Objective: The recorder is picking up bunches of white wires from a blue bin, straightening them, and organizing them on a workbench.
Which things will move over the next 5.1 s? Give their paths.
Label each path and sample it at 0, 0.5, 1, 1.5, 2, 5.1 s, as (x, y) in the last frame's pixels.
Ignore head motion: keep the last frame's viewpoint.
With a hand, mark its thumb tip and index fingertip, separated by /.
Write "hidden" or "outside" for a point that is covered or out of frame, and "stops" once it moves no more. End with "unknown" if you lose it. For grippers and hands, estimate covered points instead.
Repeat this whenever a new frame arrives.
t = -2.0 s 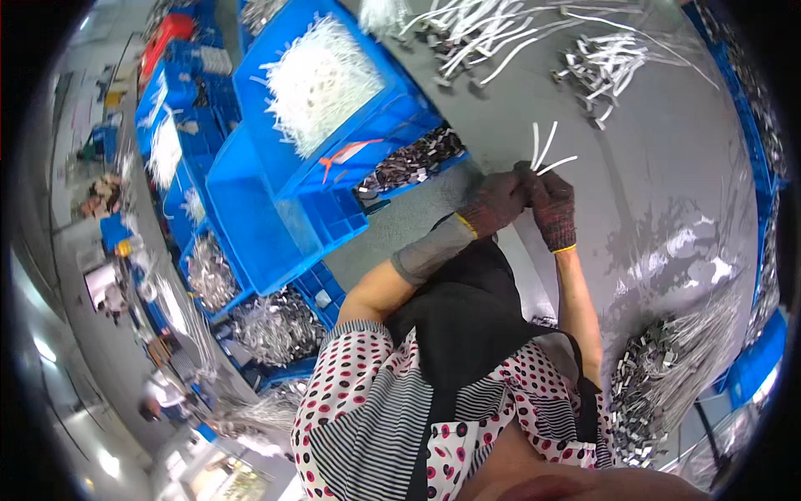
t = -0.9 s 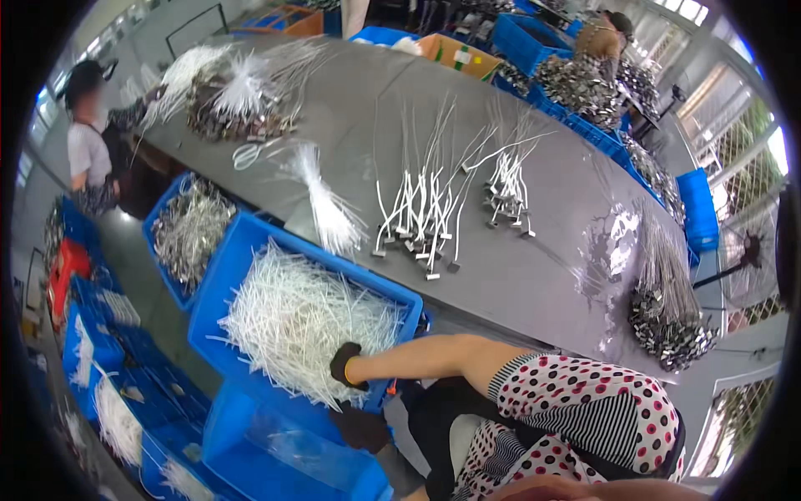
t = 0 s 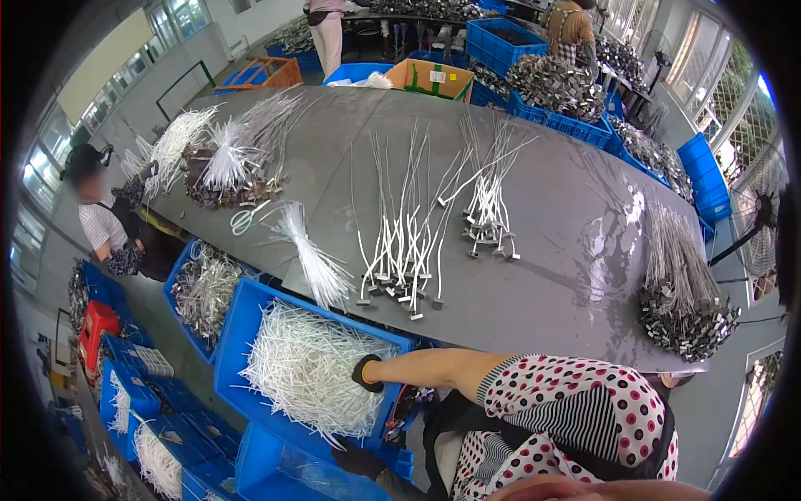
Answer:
bunch of white wire sleeves: (332, 440) (326, 443) (316, 413) (328, 411) (337, 383) (547, 295)
left hand: (338, 440)/(340, 443) (338, 436)/(340, 432) (319, 398)/(322, 396) (340, 398)/(339, 390) (356, 389)/(355, 382) (552, 306)/(552, 306)
right hand: (371, 386)/(364, 379) (350, 366)/(340, 349) (331, 369)/(337, 356) (350, 390)/(337, 366) (327, 385)/(319, 396) (544, 272)/(542, 270)

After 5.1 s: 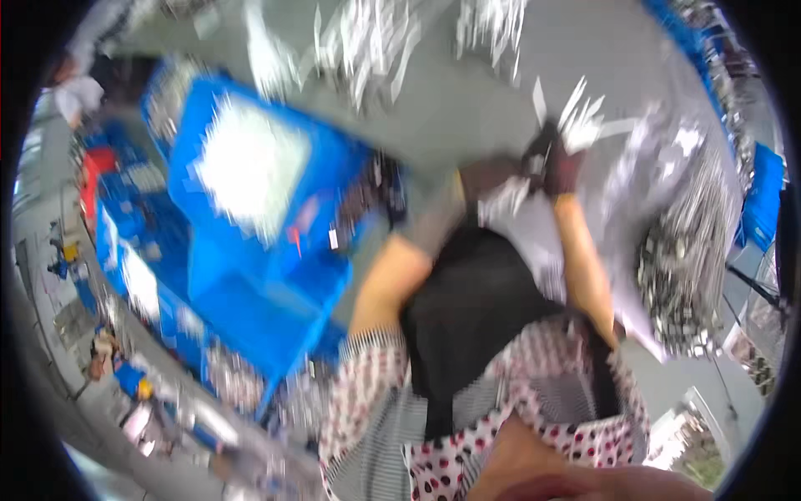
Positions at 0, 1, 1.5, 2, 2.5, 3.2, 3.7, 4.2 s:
bunch of white wire sleeves: (538, 163) (472, 133) (499, 128) (506, 167) (519, 193) (436, 283) (412, 294) (378, 294)
left hand: (536, 182)/(539, 181) (494, 163)/(485, 165) (515, 143)/(514, 150) (521, 186)/(523, 190) (541, 207)/(535, 204) (455, 284)/(458, 280) (428, 295)/(431, 292) (394, 284)/(395, 279)
right hand: (545, 132)/(545, 128) (599, 122)/(594, 114) (517, 110)/(522, 98) (523, 117)/(501, 109) (543, 119)/(533, 124) (495, 199)/(491, 207) (399, 223)/(403, 227) (405, 240)/(404, 240)

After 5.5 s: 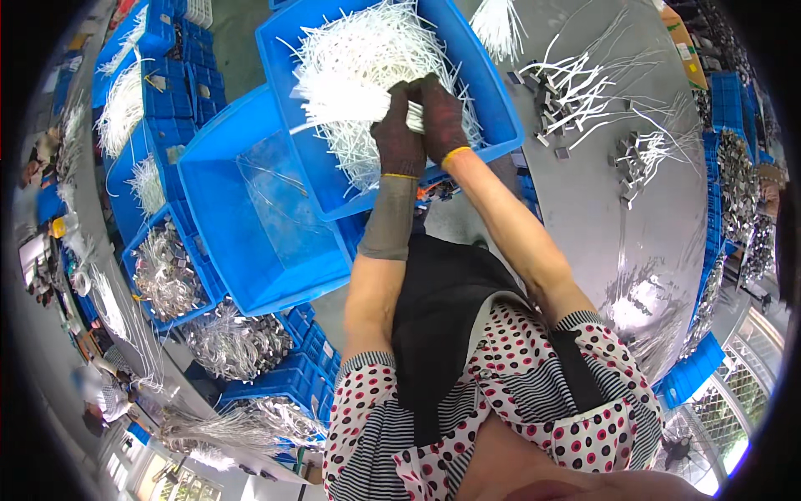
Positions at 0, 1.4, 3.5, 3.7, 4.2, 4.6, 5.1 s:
bunch of white wire sleeves: (353, 103) (517, 115) (602, 334) (594, 346) (616, 331) (621, 322) (610, 342)
thin wire with metal end block: hidden hidden (614, 396) (593, 392) (567, 403) (569, 402) (623, 378)
left hand: (419, 104)/(408, 87) (484, 180)/(506, 160) (579, 351)/(581, 349) (578, 362)/(575, 360) (601, 351)/(598, 350) (612, 340)/(609, 335) (593, 362)/(590, 360)
right hand: (417, 82)/(411, 90) (531, 126)/(531, 127) (585, 377)/(582, 371) (531, 381)/(527, 374) (445, 395)/(438, 393) (446, 397)/(435, 397) (559, 383)/(551, 372)

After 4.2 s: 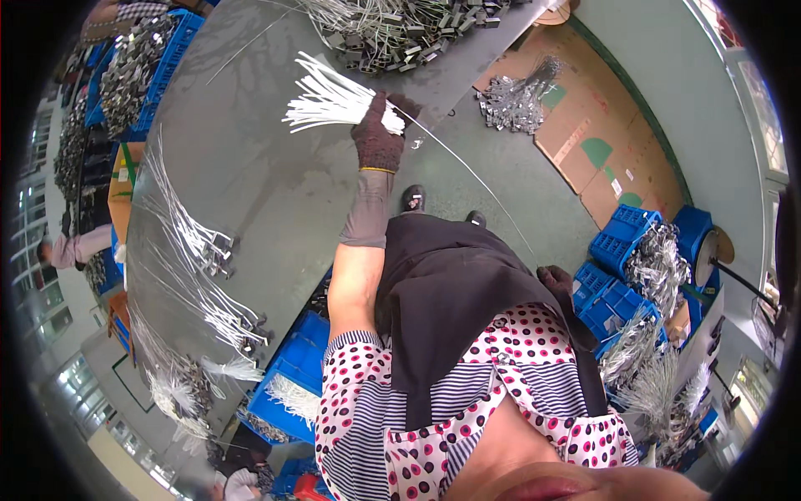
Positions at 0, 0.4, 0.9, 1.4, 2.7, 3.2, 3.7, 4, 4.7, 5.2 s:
bunch of white wire sleeves: (340, 103) (321, 116) (356, 105) (314, 94) (433, 96) (346, 118) (387, 106) (372, 86) (324, 103) (427, 97)
thin wire with metal end block: (469, 172) (465, 171) (359, 90) (256, 85) (287, 108) stops
thin wire with metal end block: hidden hidden hidden hidden (497, 169) (487, 176) (345, 82) (308, 90) (319, 90) (319, 90)
left hand: (385, 96)/(390, 91) (354, 101)/(358, 97) (401, 109)/(407, 107) (355, 110)/(353, 107) (471, 113)/(477, 111) (385, 106)/(386, 98) (432, 122)/(437, 120) (417, 100)/(416, 92) (355, 110)/(353, 110) (459, 121)/(457, 114)
right hand: (540, 276)/(541, 279) (547, 267)/(550, 276) (471, 134)/(467, 141) (397, 27)/(393, 50) (544, 268)/(539, 269) (562, 267)/(558, 267) (489, 156)/(484, 164) (410, 63)/(413, 75) (430, 70)/(441, 64) (524, 197)/(520, 194)

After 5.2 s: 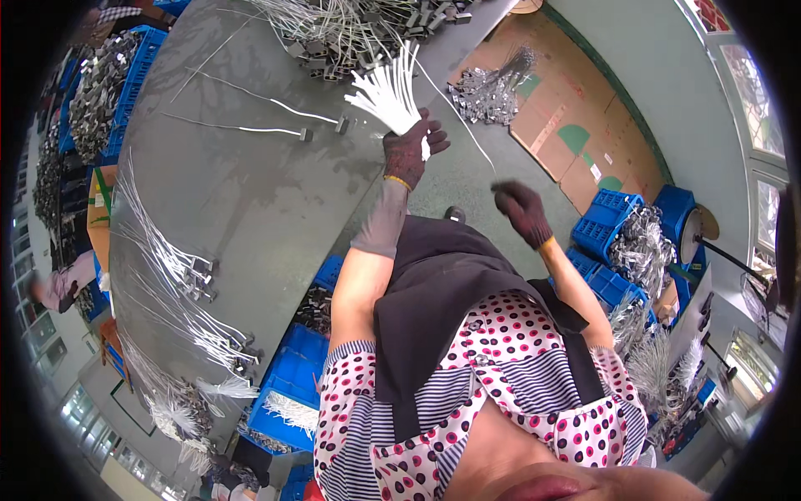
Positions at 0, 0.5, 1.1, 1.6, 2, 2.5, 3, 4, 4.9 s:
bunch of white wire sleeves: (393, 100) (387, 105) (354, 108) (408, 108) (328, 103) (281, 122) (419, 102) (276, 152) (293, 152)
thin wire with metal end block: (453, 110) (481, 166) (483, 175) (330, 81) (262, 118) (286, 105) stops
thin wire with metal end block: hidden hidden hidden hidden hidden (425, 60) (493, 180) (431, 183) (265, 132)
left hand: (429, 123)/(426, 114) (429, 119)/(431, 116) (395, 111)/(396, 104) (443, 132)/(446, 126) (371, 123)/(371, 121) (318, 133)/(319, 141) (458, 121)/(460, 118) (319, 141)/(324, 133) (333, 163)/(333, 154)
right hand: (501, 197)/(497, 193) (545, 285)/(540, 286) (549, 277)/(545, 277) (482, 149)/(476, 144) (376, 88)/(391, 73) (448, 100)/(444, 90) (530, 262)/(525, 262) (526, 246)/(528, 249) (311, 131)/(323, 139)

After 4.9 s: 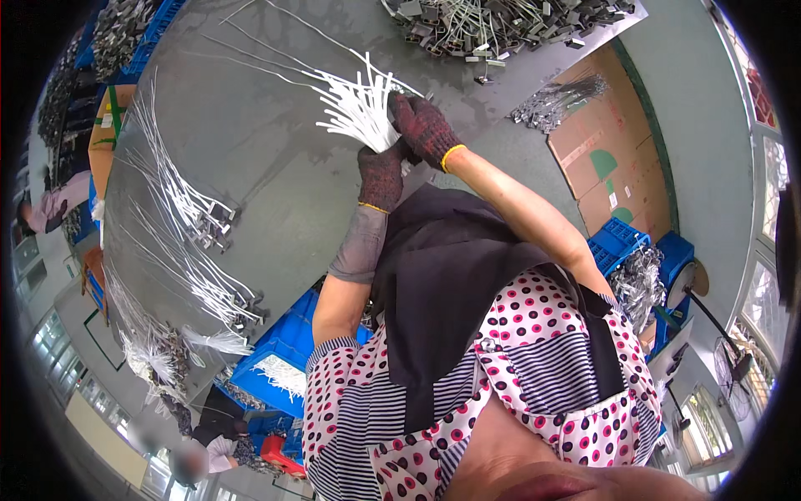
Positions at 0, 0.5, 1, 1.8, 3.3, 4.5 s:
bunch of white wire sleeves: (365, 115) (344, 96) (336, 82) (325, 85) (401, 89) (356, 115)
thin wire with metal end block: (338, 85) (324, 75) (310, 76) hidden hidden hidden
thin wire with metal end block: hidden hidden hidden hidden (516, 171) (483, 172)
left hand: (410, 140)/(409, 129) (356, 127)/(349, 136) (375, 100)/(377, 108) (367, 96)/(364, 95) (448, 94)/(452, 86) (387, 105)/(393, 99)
right hand: (395, 99)/(398, 109) (399, 107)/(405, 98) (389, 133)/(386, 114) (492, 57)/(502, 54) (556, 266)/(556, 270) (546, 264)/(546, 269)

